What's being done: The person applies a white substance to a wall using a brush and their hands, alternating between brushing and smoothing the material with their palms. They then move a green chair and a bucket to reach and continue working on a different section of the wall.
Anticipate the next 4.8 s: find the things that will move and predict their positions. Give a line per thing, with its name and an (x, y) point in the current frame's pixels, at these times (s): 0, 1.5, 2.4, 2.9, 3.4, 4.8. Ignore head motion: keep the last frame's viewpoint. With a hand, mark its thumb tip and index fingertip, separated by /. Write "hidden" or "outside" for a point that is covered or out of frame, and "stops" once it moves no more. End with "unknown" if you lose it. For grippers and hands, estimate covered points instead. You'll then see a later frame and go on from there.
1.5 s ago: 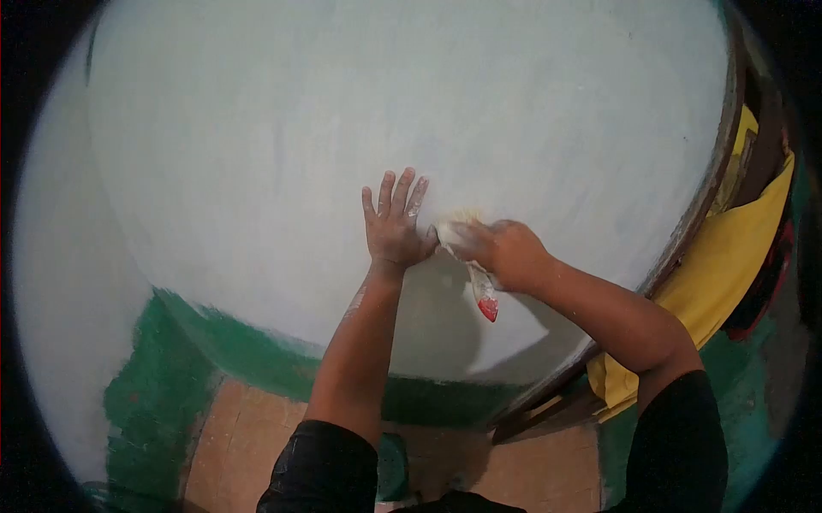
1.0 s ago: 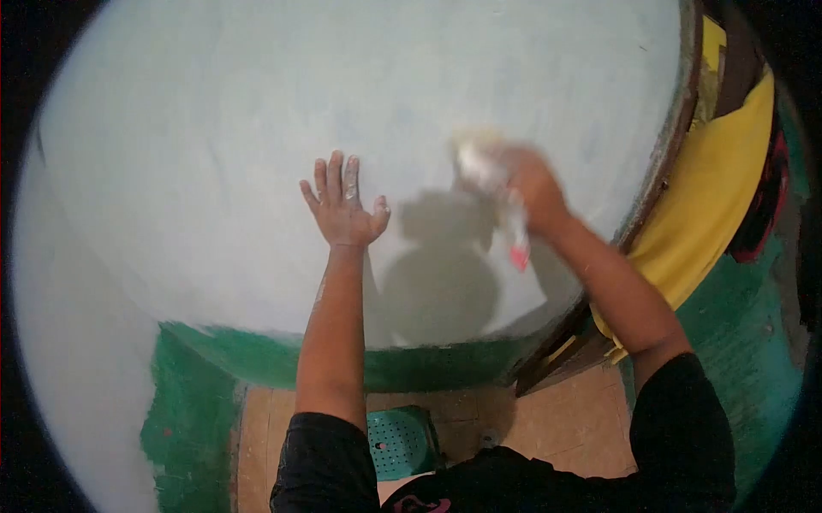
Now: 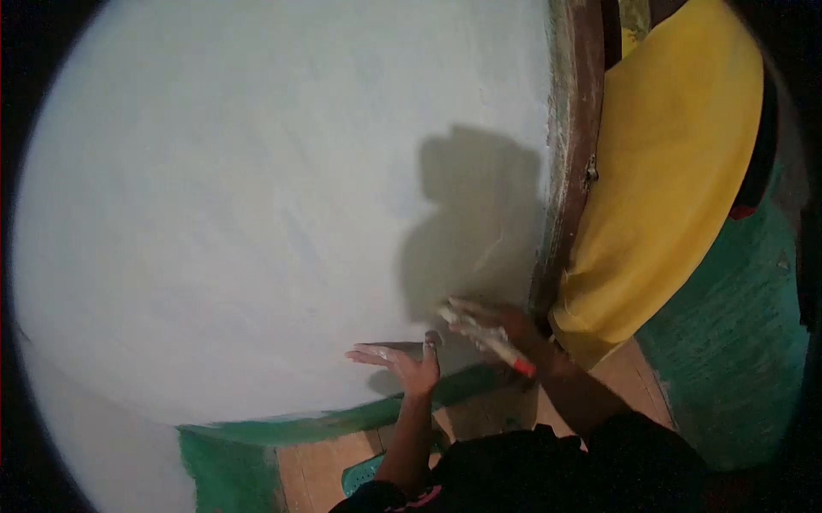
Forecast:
wide paintbrush with red-tipped handle: (485, 337) (545, 217) (419, 348) (512, 258) (536, 230) (527, 228)
left hand: (432, 340)/(366, 343) (446, 339)/(416, 325) (453, 342)/(428, 327) (453, 347)/(429, 326) (448, 348)/(428, 327) (451, 359)/(418, 331)
right hand: (472, 342)/(460, 308) (432, 328)/(434, 320) (417, 367)/(405, 359) (432, 331)/(419, 290) (496, 247)/(505, 213) (443, 330)/(430, 322)

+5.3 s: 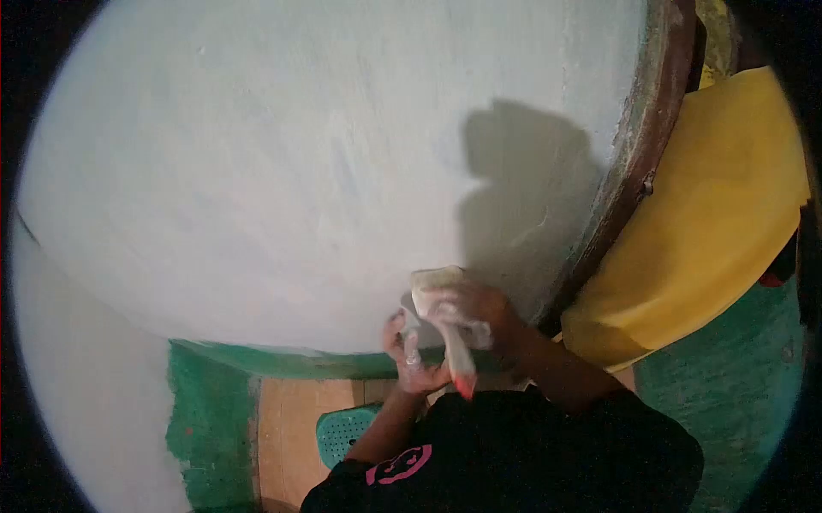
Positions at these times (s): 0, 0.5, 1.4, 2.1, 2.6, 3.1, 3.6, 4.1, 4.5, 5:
wide paintbrush with red-tipped handle: (448, 326) (416, 343) (355, 339) (325, 313) (387, 351) (331, 271) (249, 176) (319, 252) (402, 310) (318, 212)
left hand: (453, 340)/(416, 326) (426, 344)/(435, 329) (356, 351)/(350, 330) (356, 334)/(330, 341) (398, 362)/(389, 359) (362, 301)/(348, 313) (299, 194)/(282, 156) (339, 266)/(321, 269) (411, 326)/(413, 317) (344, 223)/(321, 183)
right hand: (444, 326)/(434, 311) (438, 331)/(420, 309) (461, 268)/(457, 253) (455, 269)/(460, 253) (441, 290)/(441, 249) (440, 297)/(446, 251) (442, 301)/(449, 255) (437, 308)/(444, 260) (444, 315)/(443, 270) (438, 308)/(440, 261)

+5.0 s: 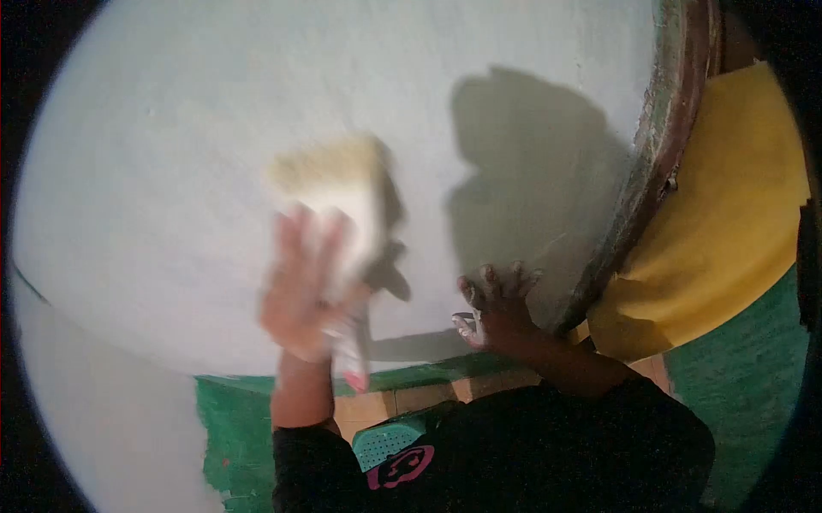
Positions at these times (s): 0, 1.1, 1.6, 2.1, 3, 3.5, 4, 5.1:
wide paintbrush with red-tipped handle: (340, 256) (314, 303) (401, 350) (385, 336) (427, 342) (447, 320) (389, 280) (359, 342)
left hand: (368, 265)/(339, 227) (347, 325)/(319, 327) (418, 369)/(408, 355) (388, 337)/(382, 314) (437, 346)/(435, 344) (465, 318)/(454, 310) (412, 259)/(406, 271) (376, 321)/(376, 312)

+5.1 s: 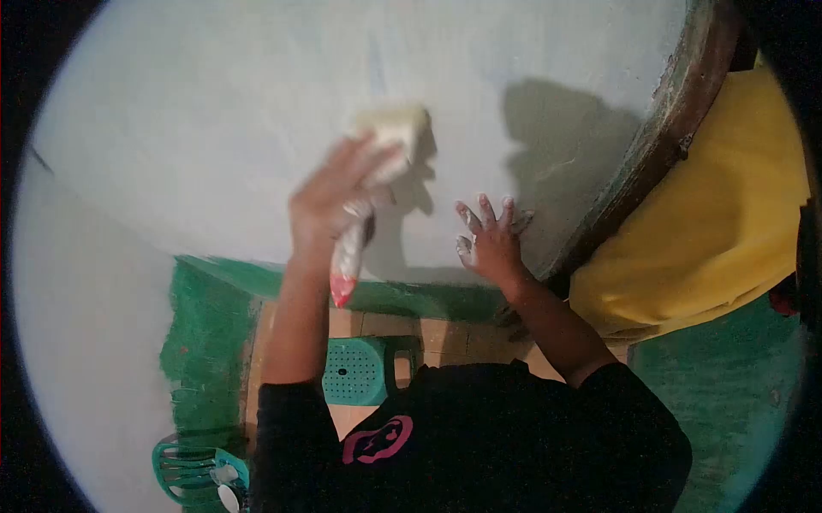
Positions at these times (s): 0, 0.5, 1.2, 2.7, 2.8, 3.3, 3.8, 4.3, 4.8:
wide paintbrush with red-tipped handle: (366, 199) (406, 230) (375, 214) (314, 158) (345, 175) (321, 144) (376, 214) (363, 209) (279, 163)
left hand: (388, 185)/(390, 177) (403, 240)/(414, 242) (390, 218)/(394, 195) (341, 153)/(336, 168) (368, 174)/(366, 162) (344, 140)/(341, 131) (385, 224)/(381, 224) (373, 205)/(371, 210) (298, 154)/(296, 145)
right hand: (463, 241)/(456, 205) (465, 243)/(458, 205) (448, 197)/(454, 147) stops

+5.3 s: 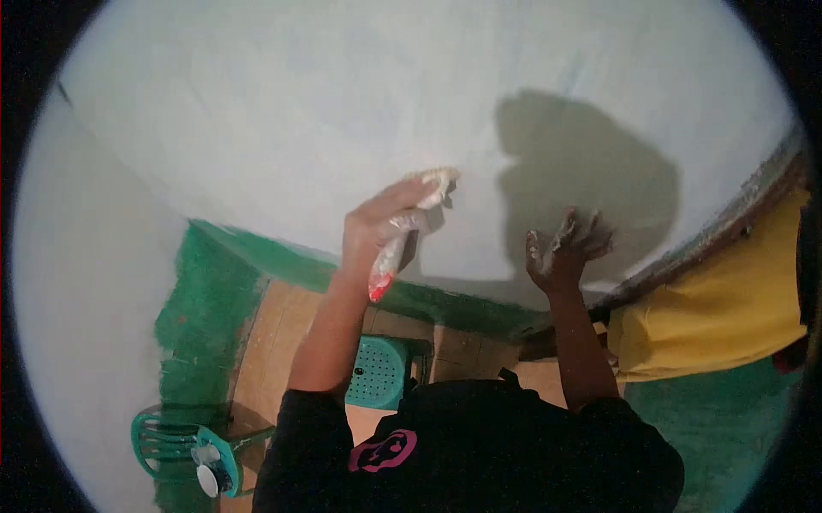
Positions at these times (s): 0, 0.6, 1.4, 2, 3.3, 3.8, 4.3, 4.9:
wide paintbrush with red-tipped handle: (408, 224) (472, 277) (451, 212) (320, 103) (174, 156) (155, 176) (135, 164) (93, 219)
left hand: (429, 219)/(424, 227) (467, 287)/(481, 264) (340, 277)/(332, 258) (262, 133)/(233, 105) (193, 181)/(184, 156) (197, 179)/(191, 156) (181, 191)/(171, 171) (124, 246)/(112, 232)
right hand: (531, 237)/(569, 207) (466, 273)/(473, 234) (446, 202)/(463, 180) (308, 92)/(309, 47) (176, 157)/(168, 135) (156, 174)/(150, 163) (134, 159)/(130, 149) (90, 224)/(86, 216)

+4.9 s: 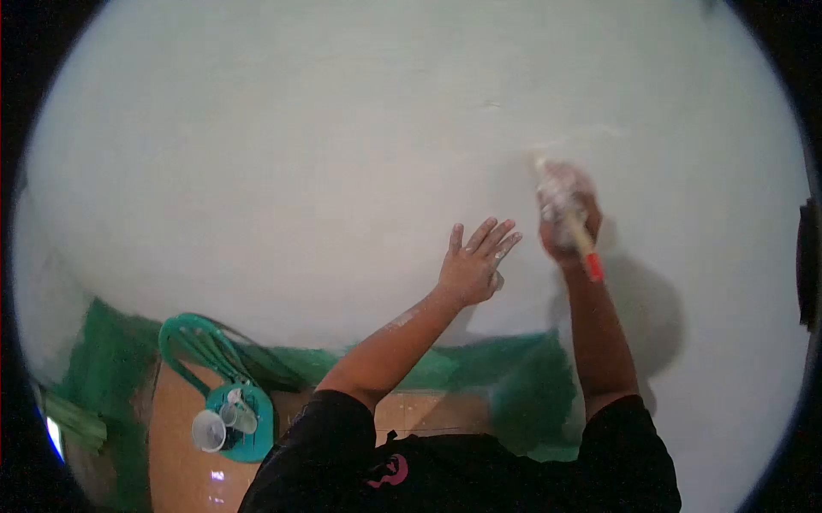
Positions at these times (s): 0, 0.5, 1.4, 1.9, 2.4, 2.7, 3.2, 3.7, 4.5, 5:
wide paintbrush with red-tipped handle: (565, 214) (463, 149) (299, 202) (225, 219) (189, 270) (172, 282) (125, 251) (142, 274) (117, 248) (177, 308)
left hand: (496, 280)/(514, 237) (374, 295)/(365, 255) (328, 307)/(325, 267) (276, 305)/(256, 266) (292, 305)/(276, 276) (279, 303)/(264, 284) (276, 296)/(246, 284) (279, 303)/(257, 291) (285, 304)/(248, 287) (277, 334)/(262, 325)
right hand: (545, 201)/(559, 175) (442, 151)/(422, 127) (302, 189)/(281, 169) (217, 202)/(203, 192) (200, 262)/(182, 263) (168, 277)/(162, 273) (124, 247)/(124, 246) (148, 271)/(147, 272) (124, 245)/(124, 245) (181, 315)/(179, 313)

